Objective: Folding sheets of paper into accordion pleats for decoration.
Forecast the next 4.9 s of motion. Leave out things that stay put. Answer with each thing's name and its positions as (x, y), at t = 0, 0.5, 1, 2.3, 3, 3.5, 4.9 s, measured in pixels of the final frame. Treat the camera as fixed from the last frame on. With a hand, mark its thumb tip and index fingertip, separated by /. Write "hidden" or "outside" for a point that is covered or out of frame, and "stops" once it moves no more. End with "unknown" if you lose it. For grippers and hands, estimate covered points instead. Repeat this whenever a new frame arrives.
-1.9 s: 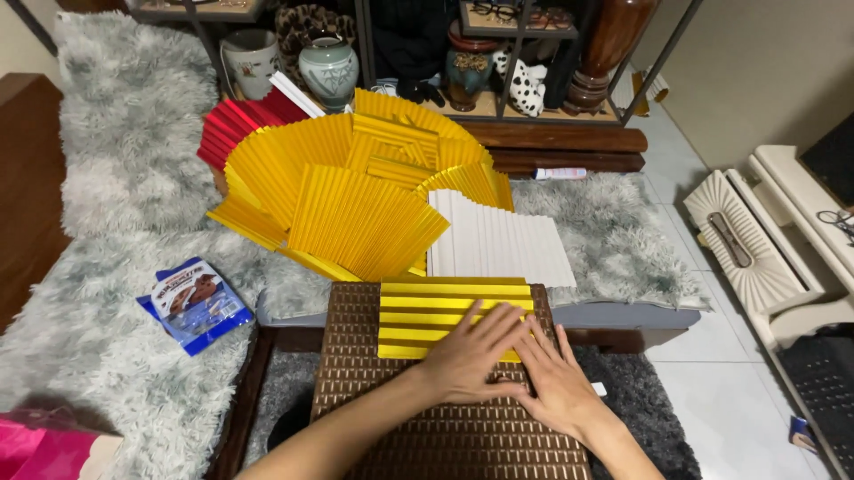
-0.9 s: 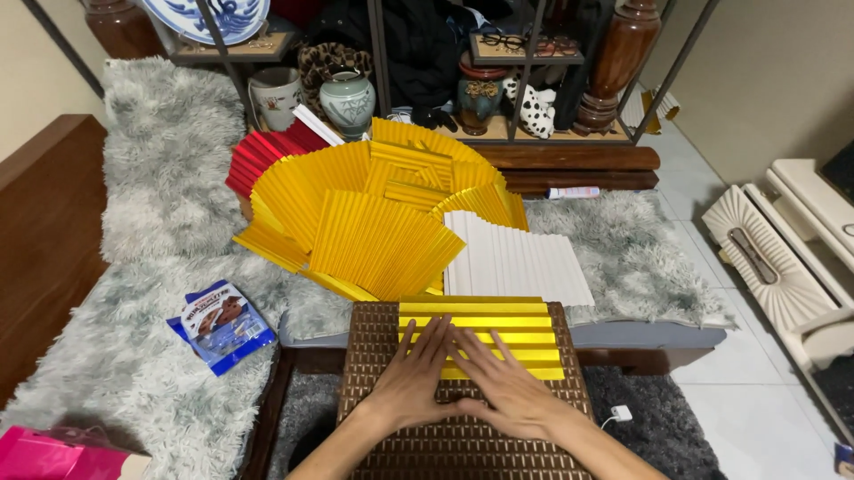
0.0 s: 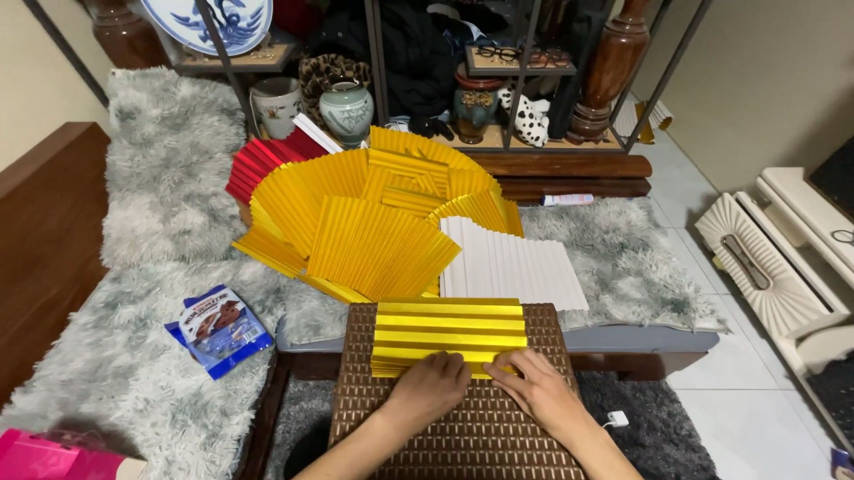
left hand: (448, 378)/(452, 370) (470, 360)/(471, 362) (469, 366)/(469, 365) (451, 367)/(442, 361) (417, 373)/(412, 362) (394, 369)/(393, 357) (394, 376)/(393, 363)
right hand: (498, 388)/(484, 370) (513, 377)/(502, 357) (513, 367)/(507, 358) (482, 369)/(471, 354) (483, 373)/(474, 359) (481, 371)/(472, 357) (513, 377)/(508, 356)

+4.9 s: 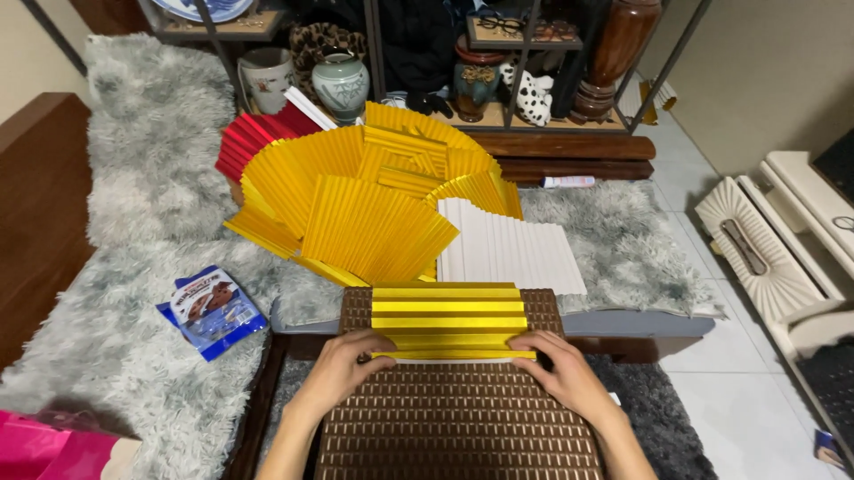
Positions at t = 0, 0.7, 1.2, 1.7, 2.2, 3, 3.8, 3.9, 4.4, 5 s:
gold and white pleated paper sheet: (448, 321) (454, 322) (455, 317) (460, 311) (456, 309) (450, 309) (454, 308) (453, 303) (473, 257) (455, 283)
left hand: (392, 365)/(392, 351) (394, 365)/(393, 357) (391, 353)/(391, 339) (389, 347)/(387, 342) (449, 348)/(464, 320) (448, 340)/(456, 314) (437, 332)/(446, 313) (443, 335)/(450, 311) (487, 343)/(469, 295) (430, 321)/(433, 285)
right hand: (513, 367)/(509, 346) (528, 368)/(520, 361) (529, 359)/(518, 349) (488, 356)/(478, 330) (488, 348)/(483, 333) (509, 341)/(500, 320) (508, 338)/(511, 323) (497, 352)/(501, 339) (487, 294)/(488, 289) (441, 358)/(435, 349)

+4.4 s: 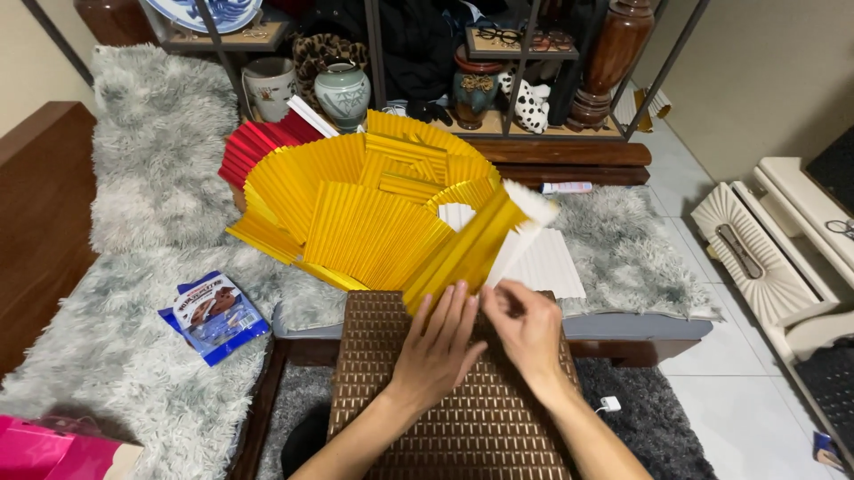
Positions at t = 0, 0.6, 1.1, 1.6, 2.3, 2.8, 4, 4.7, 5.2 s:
gold and white pleated paper sheet: (474, 260) (456, 286) (453, 321) stops
left hand: (488, 345)/(470, 297) (432, 324)/(435, 288) (424, 344)/(422, 308) (424, 340)/(421, 307) (492, 409)/(479, 350) (415, 397)/(398, 351) (431, 404)/(404, 349) (502, 422)/(483, 359) (414, 420)/(394, 364)
right hand: (488, 296)/(488, 292) (443, 361)/(437, 352) (451, 389)/(445, 346) (531, 383)/(520, 350) (531, 384)/(521, 354) (505, 395)/(505, 351) (523, 386)/(509, 358) stops

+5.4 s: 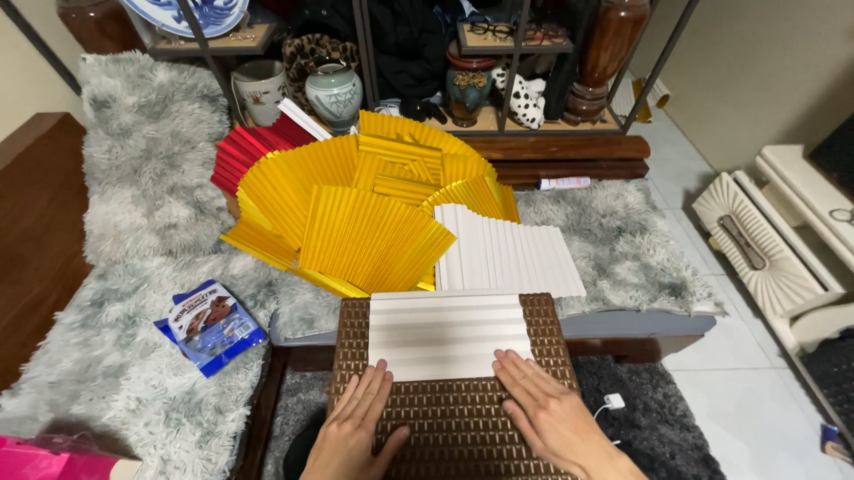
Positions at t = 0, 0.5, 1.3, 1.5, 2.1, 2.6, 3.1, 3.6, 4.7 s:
left hand: (407, 433)/(387, 376) (407, 436)/(386, 375) (456, 431)/(421, 361) (513, 429)/(486, 355) (444, 419)/(431, 362) (470, 365)/(472, 363) (479, 359)/(472, 365) (495, 383)/(484, 374) (453, 385)/(442, 368)
right hand: (506, 404)/(497, 365) (407, 417)/(404, 368) (530, 398)/(516, 363) (530, 398)/(517, 363) (534, 400)/(516, 366) (511, 384)/(510, 364) (513, 382)/(508, 364) (523, 384)/(507, 368) (492, 373)/(491, 365)

